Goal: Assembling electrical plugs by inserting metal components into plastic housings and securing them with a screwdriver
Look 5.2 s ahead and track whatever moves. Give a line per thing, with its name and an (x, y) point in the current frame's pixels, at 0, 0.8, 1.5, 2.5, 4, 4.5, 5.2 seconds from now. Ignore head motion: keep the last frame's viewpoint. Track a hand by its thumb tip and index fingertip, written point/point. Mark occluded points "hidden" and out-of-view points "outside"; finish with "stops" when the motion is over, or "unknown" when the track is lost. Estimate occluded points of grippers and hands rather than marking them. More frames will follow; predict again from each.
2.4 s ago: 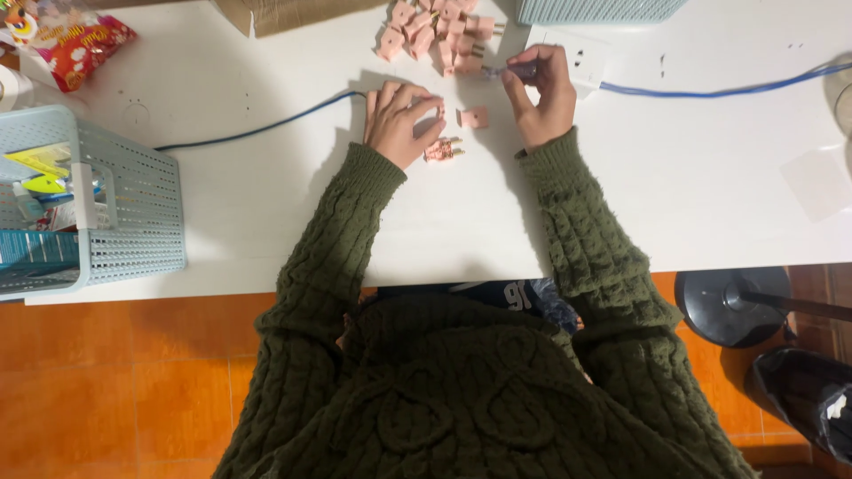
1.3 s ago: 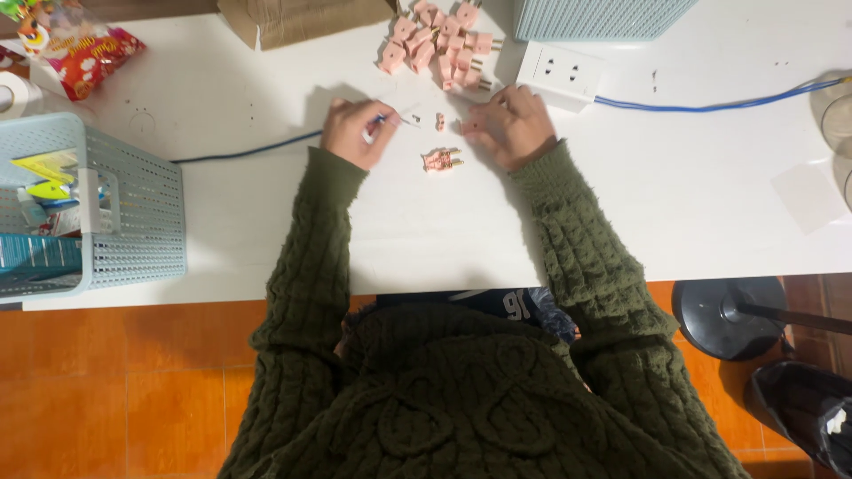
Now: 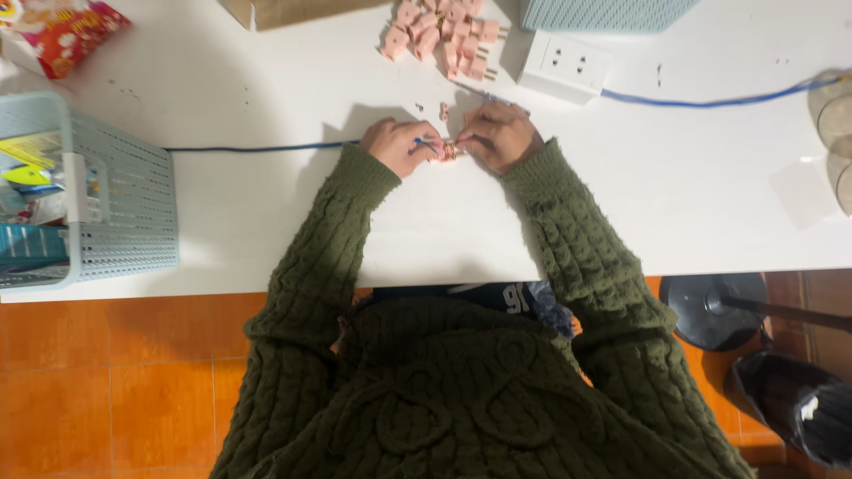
brass plug pin: (457, 144) (454, 144) (455, 144) (455, 143) (451, 138) (455, 139) (466, 123)
left hand: (438, 150)/(438, 143) (439, 152)/(437, 143) (441, 152)/(438, 144) (443, 149)/(437, 142) (444, 135)/(441, 128) (443, 136)/(442, 133) (415, 122)/(408, 131)
right hand: (453, 147)/(460, 141) (457, 148)/(463, 145) (453, 149)/(457, 142) (448, 145)/(454, 143) (450, 138)/(449, 134) (444, 139)/(446, 134) (458, 124)/(461, 119)

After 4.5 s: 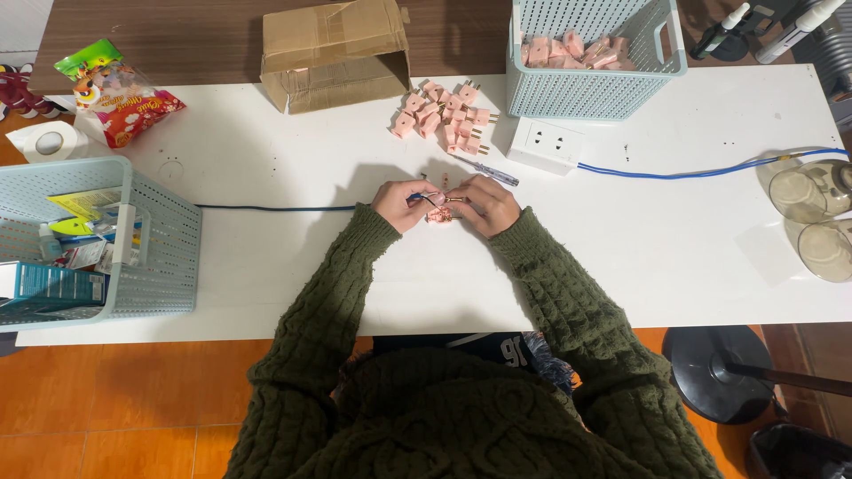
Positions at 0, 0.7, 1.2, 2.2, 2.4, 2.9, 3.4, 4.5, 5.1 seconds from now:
left hand: (443, 199)/(443, 197) (419, 186)/(413, 194) (432, 193)/(426, 195) (435, 191)/(429, 195) (435, 190)/(428, 195) (435, 191)/(428, 196) (434, 191)/(430, 199) (433, 197)/(431, 204) (433, 201)/(426, 210)
right hand: (444, 200)/(446, 196) (456, 188)/(459, 185) (456, 188)/(459, 185) (455, 188)/(457, 184) (455, 188)/(457, 185) (455, 188)/(457, 185) (458, 188)/(457, 185) (449, 193)/(451, 190) (444, 205)/(447, 200)

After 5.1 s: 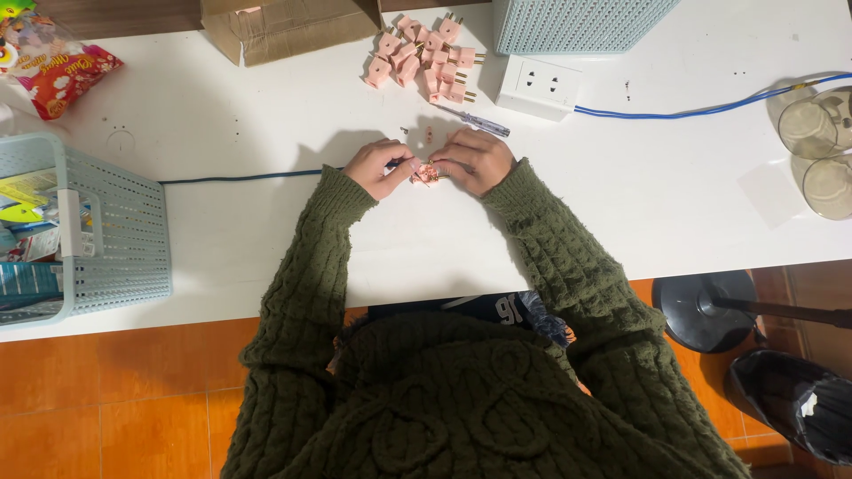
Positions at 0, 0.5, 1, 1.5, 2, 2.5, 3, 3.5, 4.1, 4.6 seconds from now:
left hand: (416, 160)/(410, 170) (422, 200)/(417, 158) (418, 185)/(422, 159) (417, 184)/(422, 163) (417, 185)/(429, 165) (416, 187)/(429, 169) (415, 190)/(418, 156) stops

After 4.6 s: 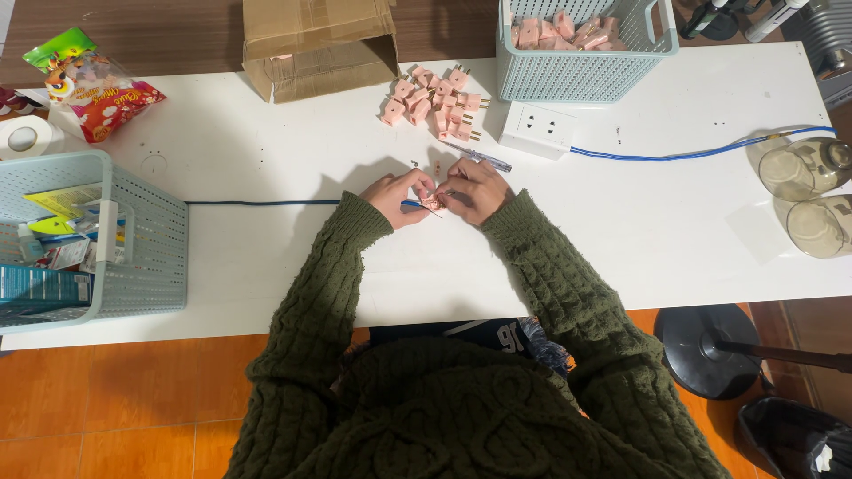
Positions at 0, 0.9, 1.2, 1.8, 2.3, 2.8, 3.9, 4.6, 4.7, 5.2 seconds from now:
left hand: (424, 216)/(427, 189) (423, 217)/(428, 190) (423, 217)/(428, 190) (429, 216)/(432, 203) (431, 212)/(427, 207) (438, 207)/(432, 203) (446, 200)/(435, 195) (440, 191)/(433, 198) (440, 191)/(434, 199) (437, 202)/(432, 203)

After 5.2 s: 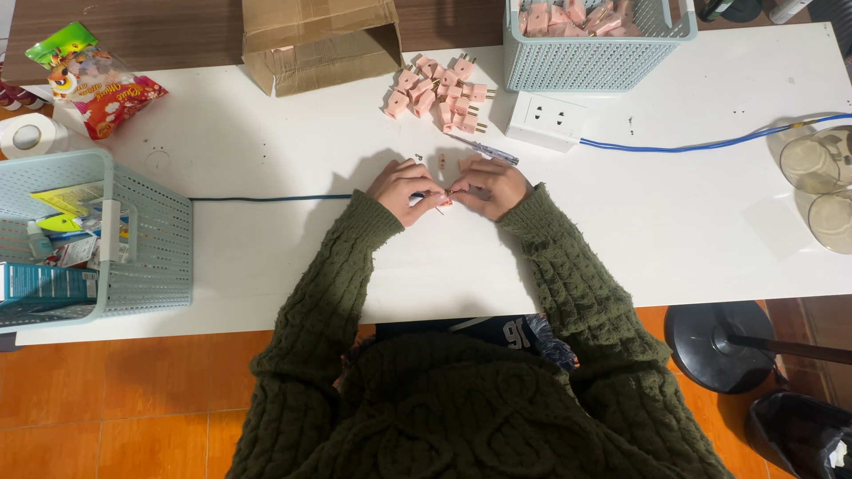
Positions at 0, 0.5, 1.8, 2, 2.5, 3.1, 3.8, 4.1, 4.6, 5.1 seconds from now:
left hand: (442, 197)/(437, 198) (438, 215)/(435, 206) (434, 199)/(428, 197) (433, 195)/(427, 193) (434, 195)/(427, 193) (434, 206)/(429, 198) stops

